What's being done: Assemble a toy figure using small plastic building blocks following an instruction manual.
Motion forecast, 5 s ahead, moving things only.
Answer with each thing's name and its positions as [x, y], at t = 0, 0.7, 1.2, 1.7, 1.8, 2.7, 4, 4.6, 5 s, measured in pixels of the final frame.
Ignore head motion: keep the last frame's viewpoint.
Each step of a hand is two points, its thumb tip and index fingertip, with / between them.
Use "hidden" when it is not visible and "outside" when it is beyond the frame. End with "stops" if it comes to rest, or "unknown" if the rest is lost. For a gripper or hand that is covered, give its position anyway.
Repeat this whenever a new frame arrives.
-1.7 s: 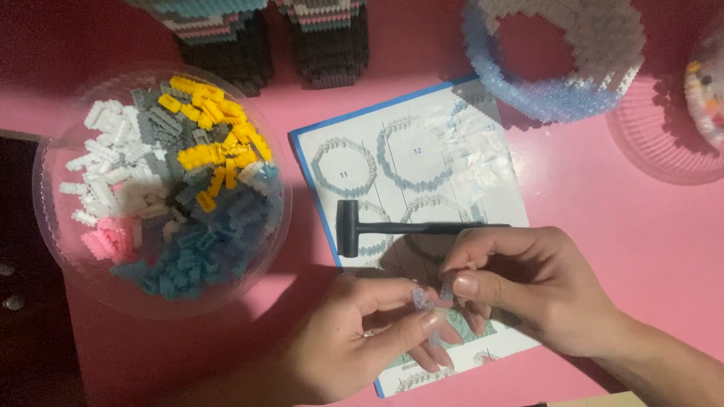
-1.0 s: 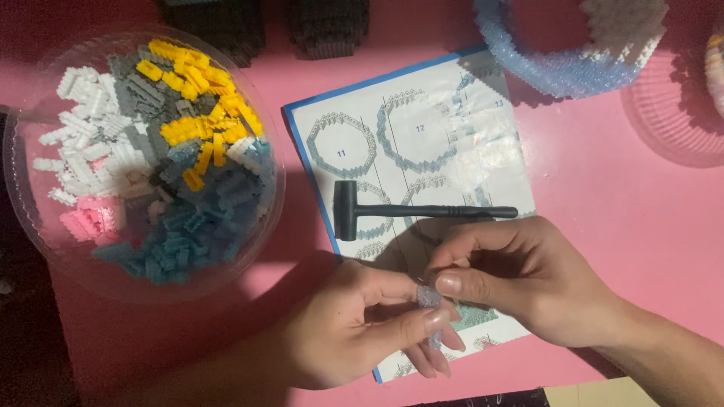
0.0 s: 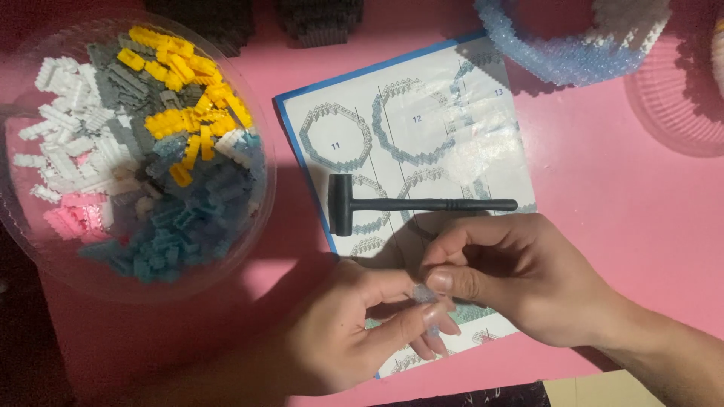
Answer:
translucent blue block assembly: [427, 301] [438, 286] [437, 294] [440, 301] [443, 301] [446, 307] [435, 294] [449, 300] [450, 299]
left hand: [431, 320]/[443, 332] [432, 316]/[437, 306] [434, 327]/[441, 308] [437, 331]/[432, 320] [440, 333]/[436, 313] [439, 342]/[433, 309] [424, 321]/[417, 295] [431, 327]/[425, 307] [431, 325]/[421, 303]
right hand: [436, 281]/[429, 288] [459, 288]/[461, 288] [461, 305]/[463, 303] [462, 309]/[463, 305] [463, 300]/[463, 297] [467, 301]/[475, 301] [456, 318]/[457, 307] stops

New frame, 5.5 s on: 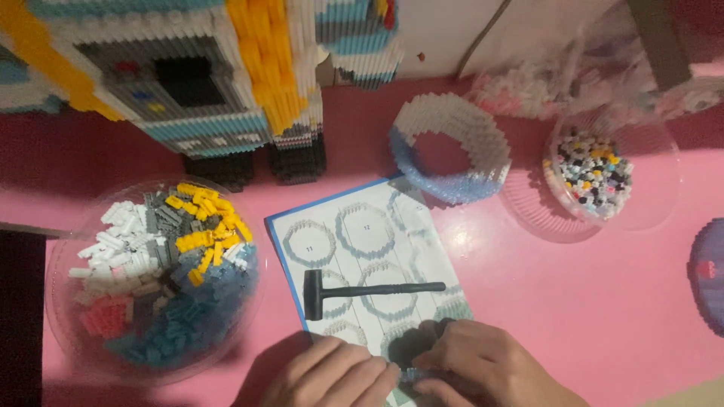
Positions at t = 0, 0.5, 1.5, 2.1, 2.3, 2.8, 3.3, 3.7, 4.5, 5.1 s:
translucent blue block assembly: [412, 374] [419, 375] [419, 375] outside [391, 376] [392, 370] [393, 376] stops
left hand: [384, 366]/[392, 367] [382, 378]/[392, 375] outside/[405, 379] outside [397, 402]/outside [369, 391]/[380, 369] [373, 396]/[380, 368] [374, 389]/[383, 366] [379, 391]/[379, 367] [372, 390]/[376, 375]
right hand: [422, 383]/[429, 372] [609, 189]/[609, 179] [596, 329]/[590, 327] outside [437, 400]/[436, 386] [405, 386]/[402, 364] [407, 406]/[409, 379] outside/[403, 389] outside/[406, 384] outside/[404, 383]

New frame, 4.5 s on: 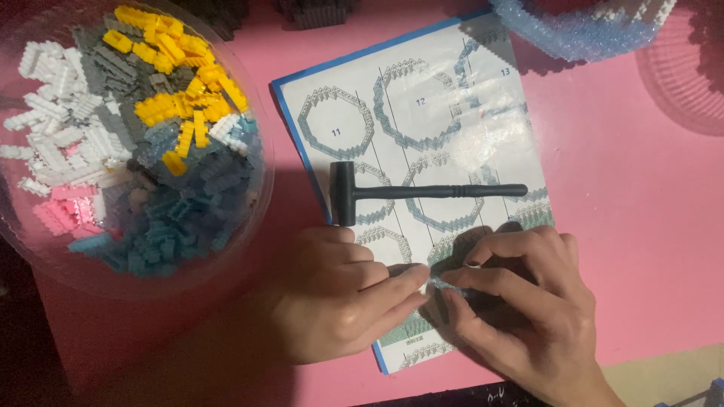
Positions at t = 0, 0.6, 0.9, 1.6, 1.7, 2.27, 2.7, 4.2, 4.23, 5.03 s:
translucent blue block assembly: [442, 284] [439, 280] [438, 282] [431, 279] [430, 280] [428, 280] stops
left hand: [418, 291]/[425, 267] [409, 289]/[419, 275] [406, 292]/[419, 275] [406, 287]/[417, 275] [405, 288]/[418, 276] [411, 287]/[416, 264] [397, 288]/[418, 271] [393, 304]/[410, 282] [390, 304]/[410, 284] [386, 309]/[402, 285]
right hand: [440, 308]/[451, 284] [435, 307]/[448, 282] [432, 310]/[447, 286] [428, 306]/[439, 281] [430, 307]/[439, 282] [433, 311]/[436, 282] [432, 311]/[437, 286] [441, 311]/[439, 281] stops

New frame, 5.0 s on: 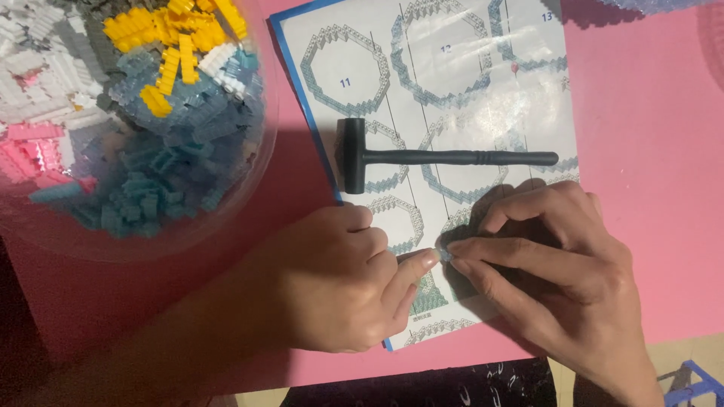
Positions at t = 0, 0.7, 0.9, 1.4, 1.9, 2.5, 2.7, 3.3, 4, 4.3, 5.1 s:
small black toy mallet: [436, 157] [436, 157] [436, 157] [436, 157] [451, 166] [522, 298] [545, 313] [654, 165] [666, 117] stops
translucent blue block assembly: [445, 254] [443, 255] [442, 255] [451, 253] [465, 263] [466, 259] [466, 262] [451, 286] [472, 295] [485, 309] [478, 294]
left hand: [396, 282]/[415, 258] [403, 281]/[424, 251] [401, 283]/[422, 253] [400, 284]/[421, 255] [384, 297]/[402, 270] [393, 272]/[365, 277] [393, 276]/[376, 278] [414, 305]/[399, 285] [420, 289]/[432, 272] [446, 304]/[462, 294] [451, 294]/[439, 285]
right hand: [463, 282]/[458, 254] [455, 284]/[455, 254] [456, 287]/[452, 255] [460, 282]/[459, 252] [520, 193]/[533, 166] [569, 314]/[576, 310] [581, 320]/[586, 317] [700, 245]/[699, 234] [550, 294]/[577, 278] [479, 327]/[485, 302] [478, 309]/[491, 300]

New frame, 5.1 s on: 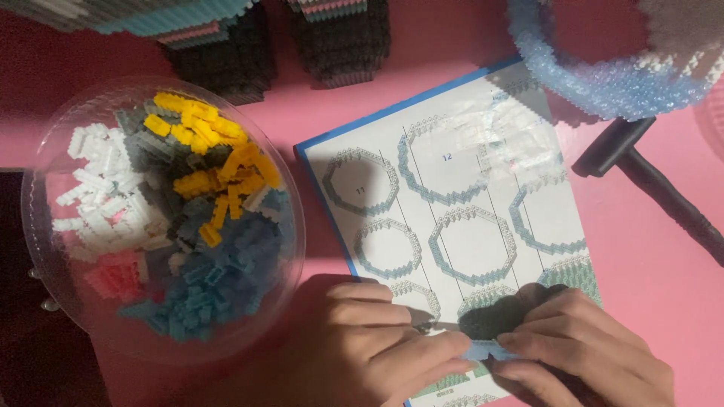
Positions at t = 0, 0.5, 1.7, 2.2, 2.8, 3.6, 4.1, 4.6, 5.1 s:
translucent blue block assembly: [489, 350] [490, 344] [483, 341] [487, 341] [483, 341] [495, 364] [498, 337] [484, 369] [487, 340]
single translucent blue block: hidden hidden hidden hidden hidden hidden [477, 357] [475, 385] [461, 351]
left hand: [459, 352]/[444, 343] [465, 352]/[457, 331] [444, 346]/[446, 327] [443, 345]/[446, 326] [458, 354]/[454, 328] [457, 369]/[442, 363] [450, 350]/[445, 330] [460, 371]/[434, 366] [447, 347]/[432, 332]
right hand: [494, 364]/[508, 356] [494, 361]/[516, 349] [503, 362]/[513, 344] [500, 363]/[512, 338] [511, 364]/[521, 347] [512, 380]/[518, 361] [522, 353]/[530, 340] [491, 386]/[493, 362] [507, 356]/[518, 340]

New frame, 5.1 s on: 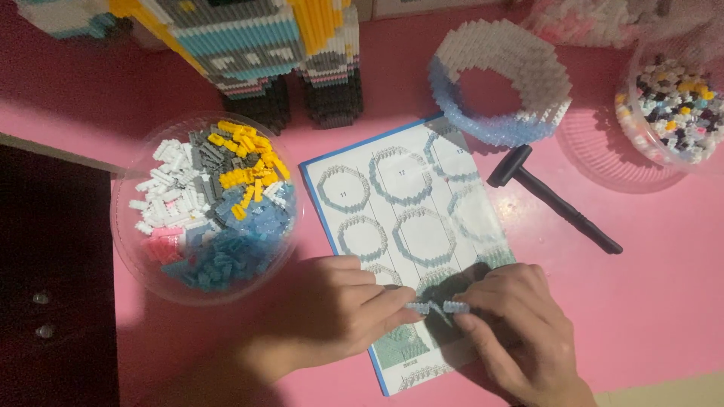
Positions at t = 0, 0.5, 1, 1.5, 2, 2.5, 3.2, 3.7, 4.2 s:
translucent blue block assembly: [438, 308] [442, 317] [447, 300] [447, 303] [444, 323] [441, 342] [456, 316] [453, 317] [460, 349]
single translucent blue block: [417, 306] [416, 308] [411, 297] [406, 286] [396, 280] stops
left hand: [410, 312]/[399, 300] [412, 315]/[420, 275] [403, 313]/[408, 300] [409, 294]/[401, 273] [428, 321]/[428, 306] [414, 307]/[419, 291] [431, 319]/[446, 292] [435, 325]/[441, 308] [436, 344]/[444, 341]
right hand: [455, 323]/[460, 308] [453, 342]/[464, 328] [448, 337]/[464, 307] [463, 312]/[464, 296] [443, 331]/[454, 320] [443, 341]/[447, 338] [469, 346]/[477, 314] [458, 331]/[464, 311] [467, 370]/[467, 346]

